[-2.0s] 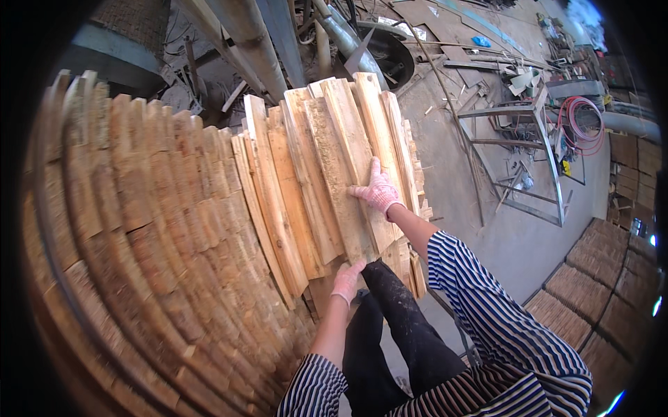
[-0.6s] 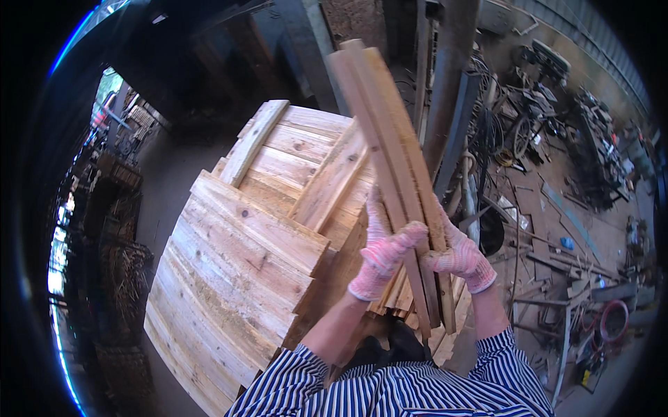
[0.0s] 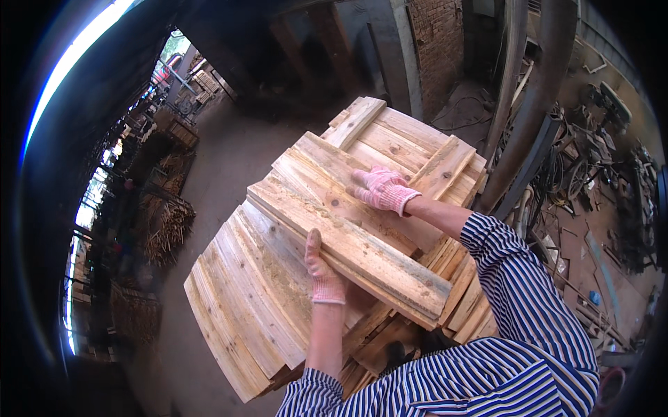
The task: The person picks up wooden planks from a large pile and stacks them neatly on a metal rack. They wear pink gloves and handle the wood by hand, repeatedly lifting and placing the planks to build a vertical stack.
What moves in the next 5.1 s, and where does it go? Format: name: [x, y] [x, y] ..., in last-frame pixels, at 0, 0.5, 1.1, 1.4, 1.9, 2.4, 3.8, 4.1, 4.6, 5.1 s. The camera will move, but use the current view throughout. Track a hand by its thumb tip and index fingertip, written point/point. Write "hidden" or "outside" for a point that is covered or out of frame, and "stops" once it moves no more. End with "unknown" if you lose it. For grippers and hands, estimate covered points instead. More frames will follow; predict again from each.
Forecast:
wooden plank with dark knot: [350, 203] [386, 168] stops
rough yellowish wooden plank: [350, 245] [383, 152] [385, 130] [393, 144] [400, 144] stops
rough tan wooden plank: [342, 267] [357, 221] [360, 196] [369, 195] stops
pale pinkish wooden plank: hidden hidden hidden hidden hidden [475, 288] [467, 289] [509, 258] [440, 118] [420, 124]
smooth orange wooden plank: hidden hidden hidden hidden hidden [459, 284] [461, 289] [499, 257] [406, 216] [404, 223]
light brown wooden plank: hidden hidden hidden hidden hidden [450, 280] [454, 284] [488, 248] [360, 207] [358, 217]
left hand: [308, 236]/[317, 224] [316, 199]/[335, 190] [396, 199]/[365, 173] [406, 207]/[370, 175] [449, 305]/[451, 286] [433, 315]/[423, 304] [457, 327]/[444, 306] [504, 285]/[482, 248] [378, 200]/[378, 193] [354, 208]/[363, 196]
right hand: [352, 195]/[357, 173] [371, 164]/[375, 140] [377, 147]/[380, 117] [378, 136]/[381, 129] [510, 232]/[505, 232] [466, 324]/[469, 326] [459, 297]/[461, 293] [489, 291]/[491, 270] [436, 138]/[442, 113] [407, 124]/[408, 107]

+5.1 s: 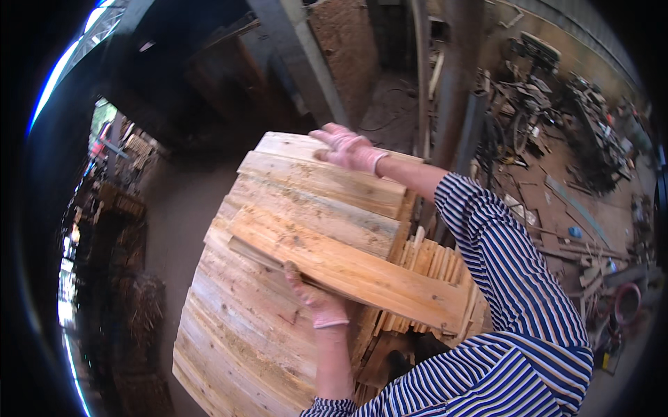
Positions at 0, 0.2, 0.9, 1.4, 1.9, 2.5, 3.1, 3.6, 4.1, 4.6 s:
pale pinkish wooden plank: [334, 153] [332, 153] [332, 153] [332, 153] [326, 151] [338, 160] [339, 173] stops
smooth orange wooden plank: [344, 266] [358, 262] [398, 265] [428, 276] [404, 251] [421, 241] [385, 248] [262, 317] [222, 320] [227, 296]
light brown wooden plank: [297, 273] [320, 270] [385, 259] [414, 273] [392, 247] [412, 241] [420, 237] [278, 299] [240, 313] [246, 281]
left hand: [288, 271]/[295, 252] [287, 244]/[298, 231] [368, 215]/[345, 186] [346, 191]/[329, 176] [358, 134]/[347, 141] [375, 135]/[367, 130] [205, 362]/[187, 371] [224, 414]/[231, 407] outside outside
right hand: [316, 162]/[315, 140] [335, 275]/[335, 215] [387, 254]/[409, 239] [424, 274]/[442, 244] [393, 244]/[416, 230] [421, 235]/[435, 217] [382, 242]/[372, 232] [260, 344]/[245, 297] [253, 322]/[206, 309] [262, 304]/[213, 294]

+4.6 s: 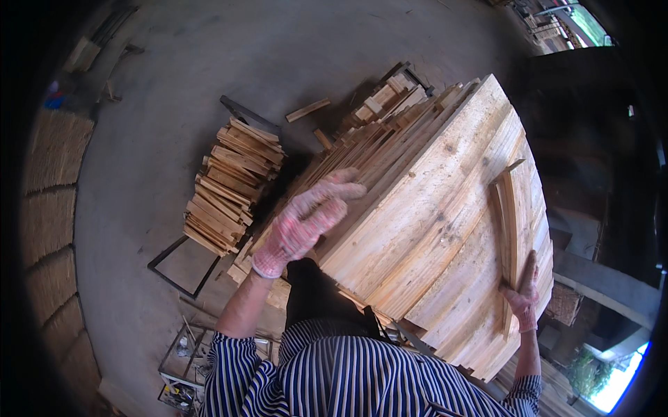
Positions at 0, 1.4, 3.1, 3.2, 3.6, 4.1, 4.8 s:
dark rectangular metal tube: hidden hidden [468, 367] [479, 360] [511, 353] [503, 341] [507, 343]
smooth orange wooden plank: [518, 245] [500, 230] [497, 257] stops
light brown wooden plank: [505, 245] [488, 238] hidden hidden hidden hidden hidden
left hand: [341, 209]/[358, 190] [342, 196]/[340, 189] [506, 342]/[521, 330] stops
right hand: [501, 290]/[534, 252] [496, 297]/[528, 261] [467, 360]/[470, 363] [476, 352]/[484, 352] [502, 348]/[513, 340] [486, 337]/[495, 330] [495, 333]/[510, 321]

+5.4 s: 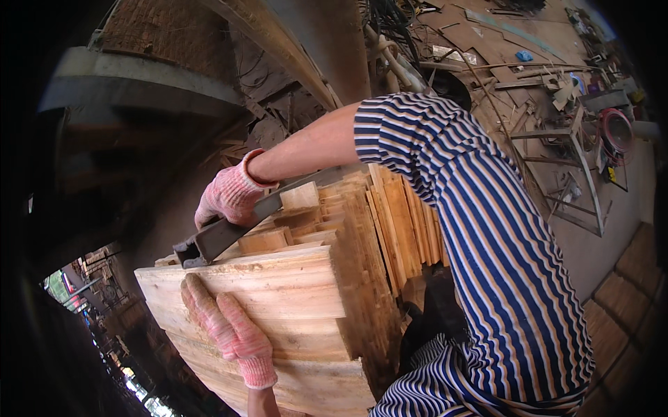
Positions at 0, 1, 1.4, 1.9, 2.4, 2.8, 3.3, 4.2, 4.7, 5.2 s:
dark rectangular metal tube: [240, 224] [250, 170] [253, 149] [231, 175] [218, 153] [211, 189] [211, 218] [193, 223] [194, 225] [203, 208]
smooth orange wooden plank: outside outside outside outside outside outside [226, 376] [210, 315] [203, 267] [199, 270]
left hand: [223, 296]/[190, 278] [238, 267]/[190, 262] [232, 265]/[185, 259] [227, 264]/[182, 259] [245, 301]/[190, 292] outside [253, 404]/[199, 388] [205, 277]/[178, 226] [210, 299]/[176, 241] [213, 295]/[180, 229]
right hand: [249, 222]/[213, 232] [264, 194]/[243, 195] [267, 168]/[249, 173] [257, 187]/[238, 186] [217, 149]/[206, 135] [248, 194]/[226, 160] [242, 219]/[227, 174] [228, 232]/[194, 195] [218, 232]/[196, 214] [221, 210]/[201, 194]

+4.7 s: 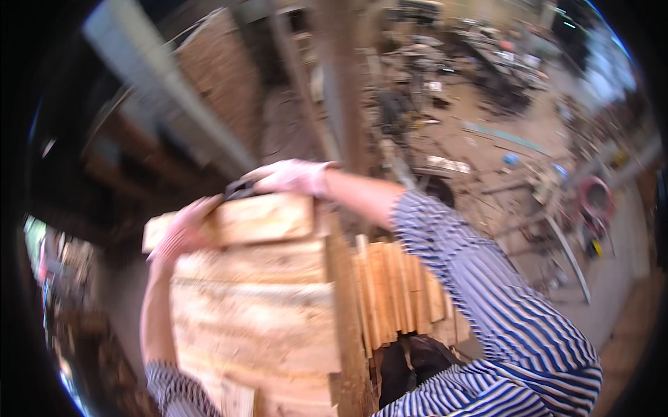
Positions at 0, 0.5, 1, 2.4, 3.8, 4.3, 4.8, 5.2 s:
dark rectangular metal tube: [242, 189] [248, 187] [250, 188] [259, 205] [266, 227] [258, 230] [274, 205] [323, 145]
smooth orange wooden plank: [230, 222] [224, 224] [227, 256] [288, 338] stops
left hand: [221, 249]/[220, 198] [224, 249]/[224, 195] [228, 284]/[221, 226] [237, 215]/[213, 191] [232, 222]/[222, 194] [229, 222]/[215, 202] [232, 219]/[220, 196] [235, 218]/[220, 195]
right hand: [257, 195]/[244, 186] [261, 189]/[248, 181] [260, 190]/[246, 181] [268, 208]/[235, 202] [292, 227]/[264, 223] [290, 232]/[257, 223] [288, 216]/[275, 194] [317, 166]/[325, 140]

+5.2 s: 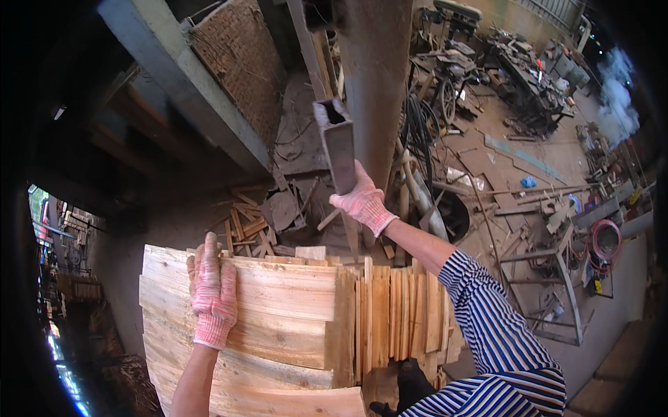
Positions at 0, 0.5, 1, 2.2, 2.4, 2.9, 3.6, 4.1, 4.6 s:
dark rectangular metal tube: [342, 172] [352, 154] [352, 155] [432, 193] [469, 186] [422, 150] [401, 173] [388, 202] [343, 122]
left hand: [229, 266]/[212, 235] [232, 265]/[213, 236] [231, 264]/[215, 235] [225, 256]/[216, 228] [224, 256]/[215, 229] [225, 262]/[209, 232] [223, 264]/[211, 236] [227, 264]/[211, 235] [220, 256]/[194, 229]
right hand: [332, 197]/[345, 164] [344, 171]/[361, 169] [344, 166]/[358, 169] [424, 194]/[440, 181] [470, 170]/[480, 164] [427, 147]/[433, 129] [382, 121]/[380, 110] [386, 126]/[379, 121] [375, 188]/[389, 161]

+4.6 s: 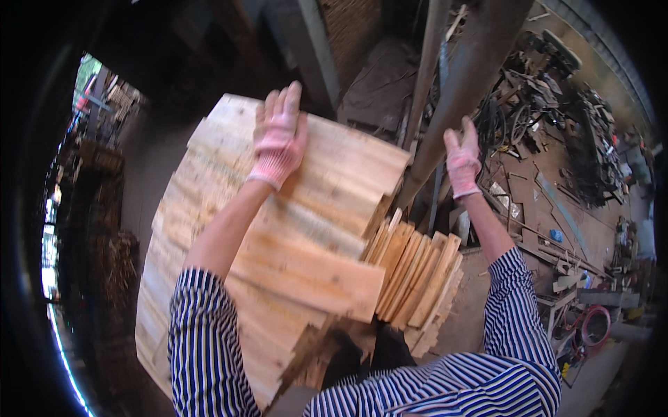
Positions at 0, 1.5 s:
smooth orange wooden plank: [287, 269] [358, 329]
left hand: [306, 116]/[298, 85] [178, 289]/[160, 259]
right hand: [448, 132]/[466, 118] [390, 356]/[407, 282]

